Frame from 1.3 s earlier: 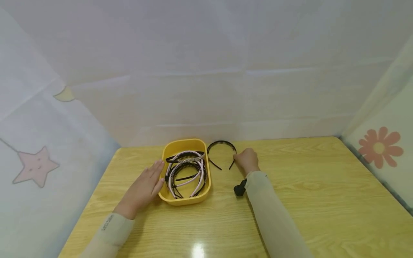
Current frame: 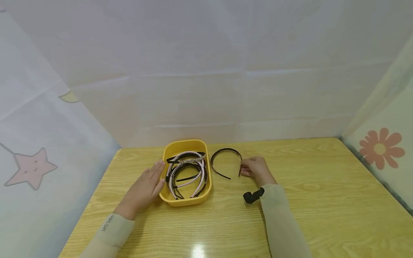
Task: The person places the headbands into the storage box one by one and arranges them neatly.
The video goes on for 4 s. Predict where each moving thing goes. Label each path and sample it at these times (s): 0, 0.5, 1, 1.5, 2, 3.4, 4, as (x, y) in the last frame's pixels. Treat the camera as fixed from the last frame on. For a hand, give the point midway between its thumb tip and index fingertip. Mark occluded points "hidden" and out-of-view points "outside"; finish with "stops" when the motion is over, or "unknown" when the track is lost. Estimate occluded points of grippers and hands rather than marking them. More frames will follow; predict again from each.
black toothed headband: (226, 161) (229, 159) (231, 149) (223, 147) (210, 148) (186, 162) (184, 169)
right hand: (235, 162) (239, 159) (241, 151) (234, 152) (222, 153) (198, 168) (195, 173)

